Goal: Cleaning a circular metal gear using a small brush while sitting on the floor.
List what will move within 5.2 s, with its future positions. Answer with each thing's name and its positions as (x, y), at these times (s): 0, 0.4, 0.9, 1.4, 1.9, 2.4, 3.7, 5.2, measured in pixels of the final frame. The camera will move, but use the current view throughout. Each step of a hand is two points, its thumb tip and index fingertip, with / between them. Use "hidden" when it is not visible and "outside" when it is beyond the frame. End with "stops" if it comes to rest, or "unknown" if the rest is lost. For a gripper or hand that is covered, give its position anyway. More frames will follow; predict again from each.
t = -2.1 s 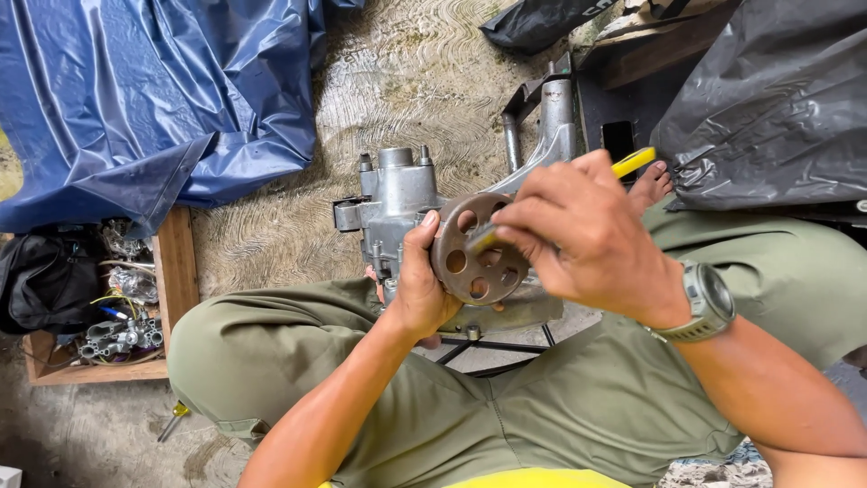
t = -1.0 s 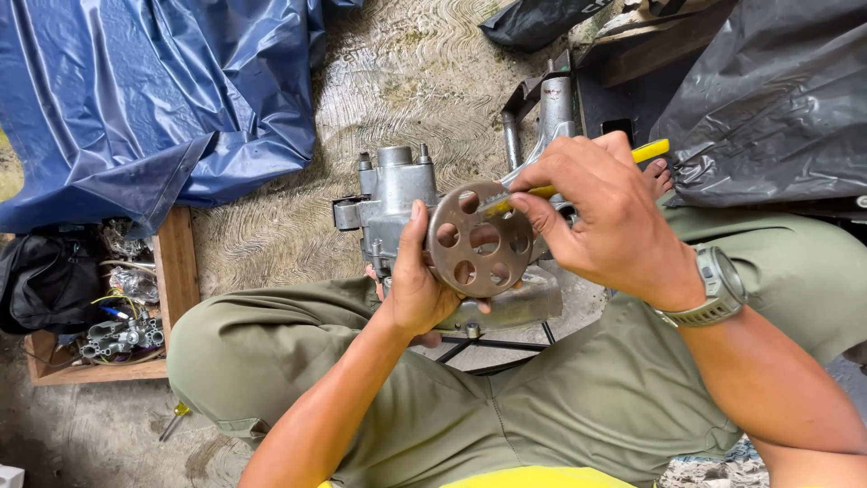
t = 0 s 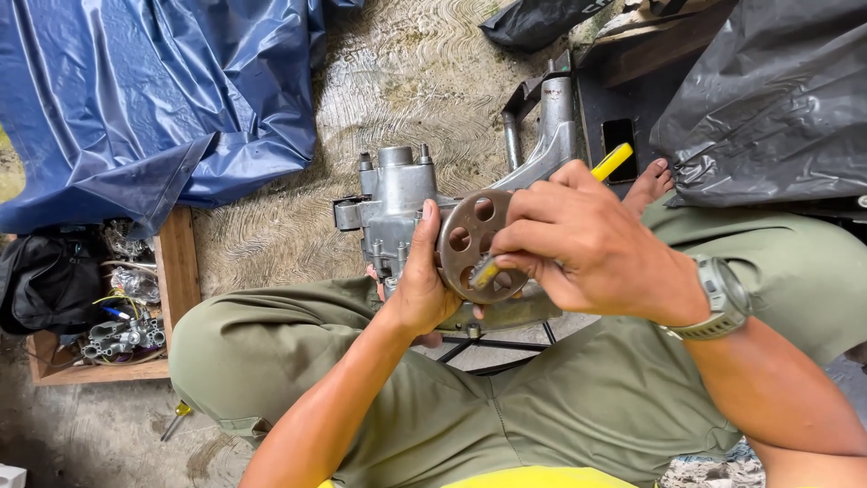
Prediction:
small yellow-handled brush: (551, 216) (550, 212) (567, 195) (587, 178) (591, 174) (585, 187) (570, 204) (574, 185)
right hand: (505, 257)/(499, 250) (505, 246)/(496, 240) (512, 232)/(513, 220) (528, 204)/(529, 202) (528, 200)/(531, 200) (536, 209)/(533, 193) (527, 230)/(527, 223) (525, 222)/(518, 211)

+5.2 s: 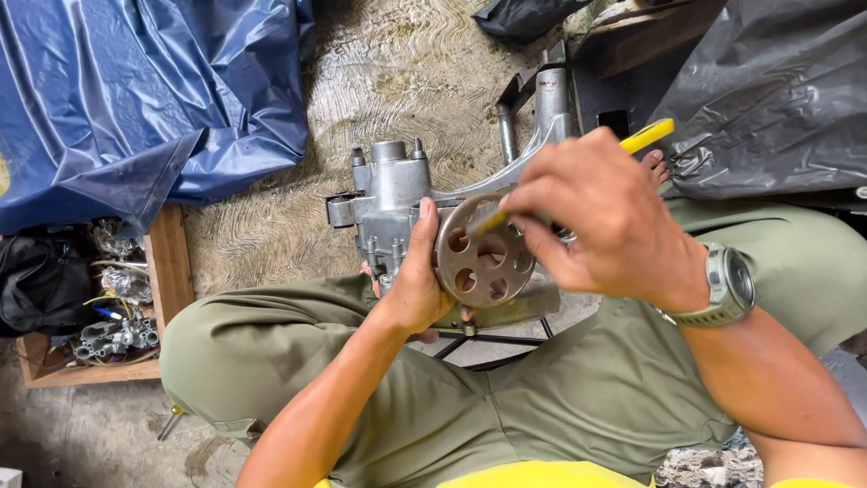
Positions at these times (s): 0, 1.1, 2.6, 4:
small yellow-handled brush: (570, 179) (598, 149) (576, 204) (530, 229)
left hand: (422, 203)/(500, 216) (417, 198)/(502, 198) (415, 197)/(489, 174) (417, 209)/(472, 184)
right hand: (521, 217)/(514, 206) (549, 169)/(542, 152) (521, 206)/(519, 196) (500, 222)/(500, 205)

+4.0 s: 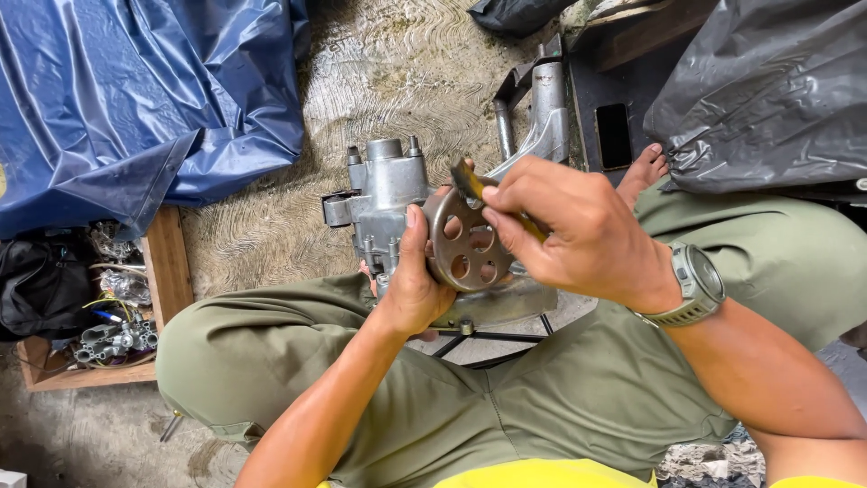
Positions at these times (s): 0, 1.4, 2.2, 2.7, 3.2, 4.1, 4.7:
small yellow-handled brush: (526, 228) (542, 265) (533, 257) (528, 251) stops
right hand: (495, 221)/(495, 204) (501, 243)/(518, 243) (493, 241)/(510, 244) (486, 237)/(492, 234) (483, 241)/(495, 240) (480, 240)/(496, 244) (485, 239)/(514, 254)

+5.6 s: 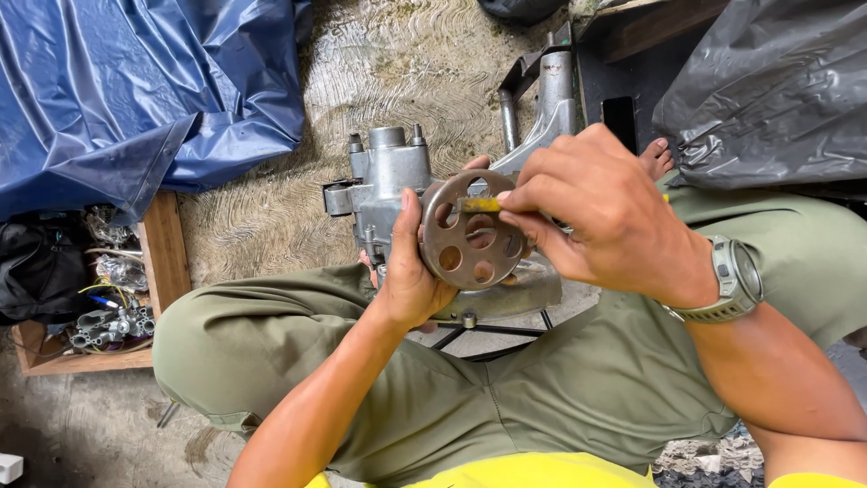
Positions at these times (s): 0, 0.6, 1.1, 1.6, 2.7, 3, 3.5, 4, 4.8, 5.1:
small yellow-handled brush: (562, 202) (564, 166) (555, 171) (554, 167) (557, 160) (554, 161) (548, 173) stops
right hand: (507, 216)/(512, 206) (541, 200)/(503, 193) (524, 211)/(498, 207) (519, 205)/(497, 204) (535, 205)/(502, 192) (526, 200)/(499, 195) (516, 209)/(494, 210) (515, 219)/(490, 216) (517, 223)/(491, 211) (514, 222)/(490, 208)

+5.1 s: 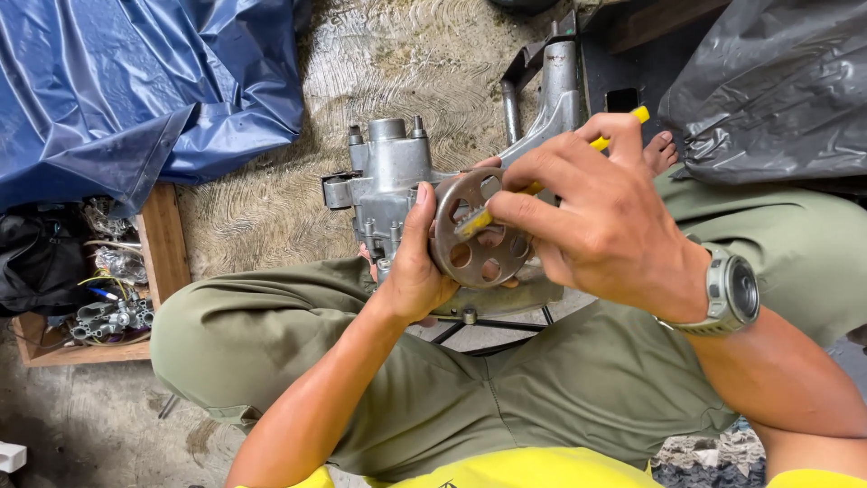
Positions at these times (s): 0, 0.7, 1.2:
small yellow-handled brush: (551, 172) (546, 194) (533, 234)
right hand: (518, 217)/(493, 203) (511, 230)/(490, 220) (490, 259)/(478, 245)

